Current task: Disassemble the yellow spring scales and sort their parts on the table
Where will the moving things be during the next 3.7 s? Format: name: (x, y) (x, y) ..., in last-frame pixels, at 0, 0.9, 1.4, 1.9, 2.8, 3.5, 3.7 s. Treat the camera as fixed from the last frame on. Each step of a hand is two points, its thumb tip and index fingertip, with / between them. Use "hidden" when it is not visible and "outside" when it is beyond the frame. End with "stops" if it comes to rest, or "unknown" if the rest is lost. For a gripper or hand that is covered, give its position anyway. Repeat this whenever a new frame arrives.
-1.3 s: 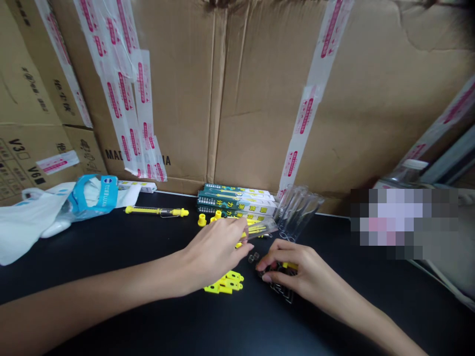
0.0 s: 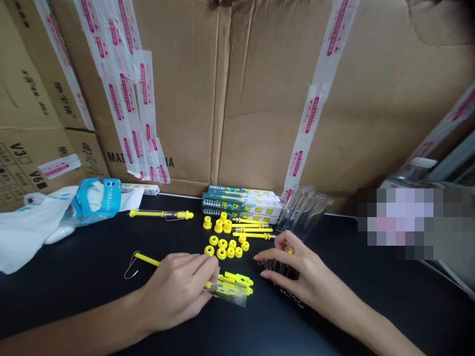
yellow rod with metal spring: (178, 273) (176, 273) (176, 270) (177, 269) (174, 270) (168, 268) (175, 266)
clear plastic scale tube: (225, 290) (224, 290) (225, 289) (226, 287) (226, 285) (221, 270) (232, 274)
yellow flanged cap: (290, 252) (277, 241) (255, 248) (218, 225) (210, 226) (206, 229) (206, 229)
metal wire hook: (131, 267) (127, 269) (124, 265) (122, 269) (119, 272) (114, 280) (118, 275)
left hand: (210, 271)/(209, 290) (204, 274)/(207, 289) (213, 279)/(207, 283) (213, 282)/(209, 281) (216, 283)/(209, 279) (207, 268)/(207, 264) (205, 271)/(215, 257)
right hand: (265, 271)/(254, 258) (282, 249)/(272, 235) (259, 252)/(252, 242) (213, 228)/(208, 224) (211, 228)/(202, 219) (213, 271)/(207, 251) (226, 274)/(215, 263)

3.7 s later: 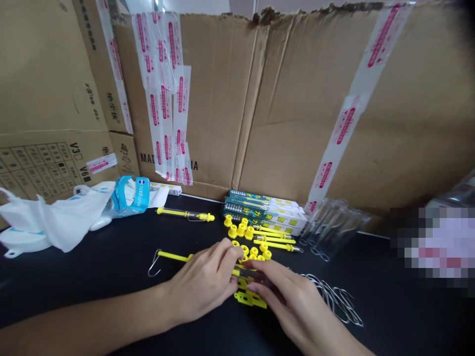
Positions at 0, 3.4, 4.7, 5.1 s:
yellow rod with metal spring: (202, 264) (221, 239) (226, 241) (231, 254)
clear plastic scale tube: (258, 280) (374, 233) (373, 237) (353, 232)
yellow ring end cap: (191, 259) (207, 247) hidden hidden
flat yellow hanger tab: hidden (250, 225) (253, 234) (265, 259)
left hand: (230, 273)/(242, 261) (220, 228)/(207, 251) (225, 237)/(213, 256) (229, 247)/(218, 267)
right hand: (253, 279)/(241, 267) (349, 243)/(349, 242) (370, 244)/(374, 228) unknown

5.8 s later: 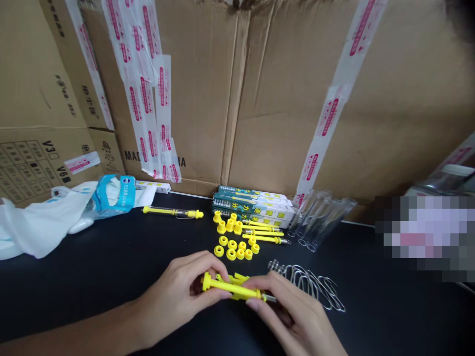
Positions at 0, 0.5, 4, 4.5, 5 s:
yellow rod with metal spring: (236, 290) (251, 283) (286, 348) (285, 340) (286, 337)
metal wire hook: hidden hidden (240, 340) (238, 332) (237, 329)
yellow ring end cap: (206, 282) (223, 273) hidden hidden hidden
left hand: (230, 291)/(226, 286) (228, 284)/(231, 265) (260, 311)/(235, 323) (252, 300)/(235, 318) (247, 288)/(236, 313)
right hand: (253, 302)/(245, 289) (268, 283)/(275, 313) outside/(254, 351) outside/(251, 343) (226, 340)/(242, 333)

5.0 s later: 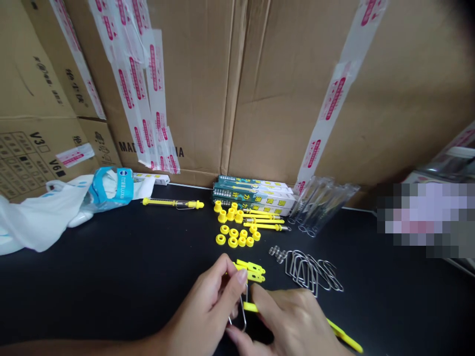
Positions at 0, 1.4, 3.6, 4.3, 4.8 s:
yellow rod with metal spring: (288, 315) hidden (324, 279) (324, 240) (350, 251)
metal wire hook: (240, 311) hidden (301, 259) (315, 246) (337, 275)
yellow ring end cap: hidden hidden (235, 263) (209, 225) (215, 228)
flat yellow hanger tab: (349, 340) hidden hidden hidden (406, 312)
left hand: (249, 273)/(238, 296) (257, 280)/(259, 282) (243, 268)/(243, 261) (212, 226)/(208, 227) (215, 228)/(217, 222)

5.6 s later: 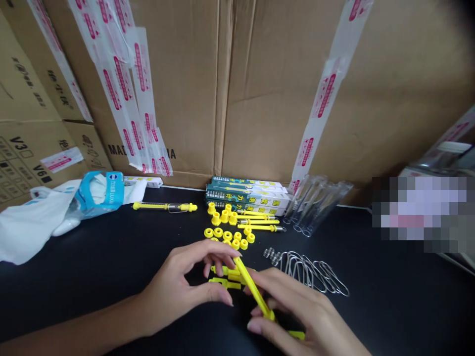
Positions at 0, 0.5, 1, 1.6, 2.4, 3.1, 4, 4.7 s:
yellow rod with metal spring: (254, 288) (239, 273) (219, 296) (204, 277) (201, 286) (206, 294) (197, 282) (195, 266)
flat yellow hanger tab: (295, 335) (283, 303) (274, 308) (250, 292) (247, 298) (255, 301) (266, 276) (286, 241)
left hand: (237, 298)/(234, 256) (219, 255)/(204, 256) (251, 334)/(247, 291) (232, 294)/(235, 285) (234, 296)/(232, 290) (238, 307)/(227, 307) (229, 293)/(221, 303) (218, 271)/(226, 272)
right hand: (254, 318)/(232, 274) (261, 299)/(253, 283) (252, 309)/(247, 291) (257, 300)/(242, 292) (257, 303)/(255, 309) (262, 299)/(254, 303) (257, 283)/(257, 296) (285, 240)/(277, 236)

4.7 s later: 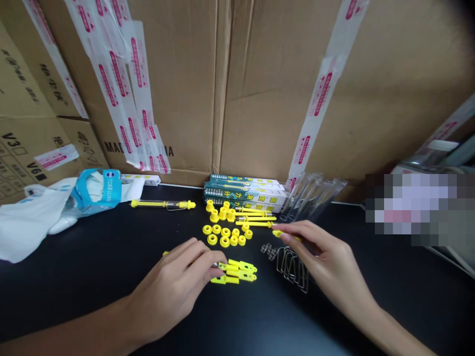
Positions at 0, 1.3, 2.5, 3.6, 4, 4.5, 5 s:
yellow rod with metal spring: (194, 260) (193, 257) (241, 270) (242, 211) (261, 220) (261, 230) (255, 226)
flat yellow hanger tab: (283, 235) (234, 256) hidden (226, 257) stops
left hand: (217, 264)/(225, 265) (213, 269)/(225, 260) (213, 291)/(237, 293) (205, 238)/(216, 231) (204, 241)/(215, 235) stops
right hand: (281, 235)/(274, 231) (249, 258)/(233, 250) (270, 271)/(248, 256) (250, 219)/(252, 224) (277, 221)/(278, 224) (276, 228)/(273, 226) (278, 232)/(268, 231)

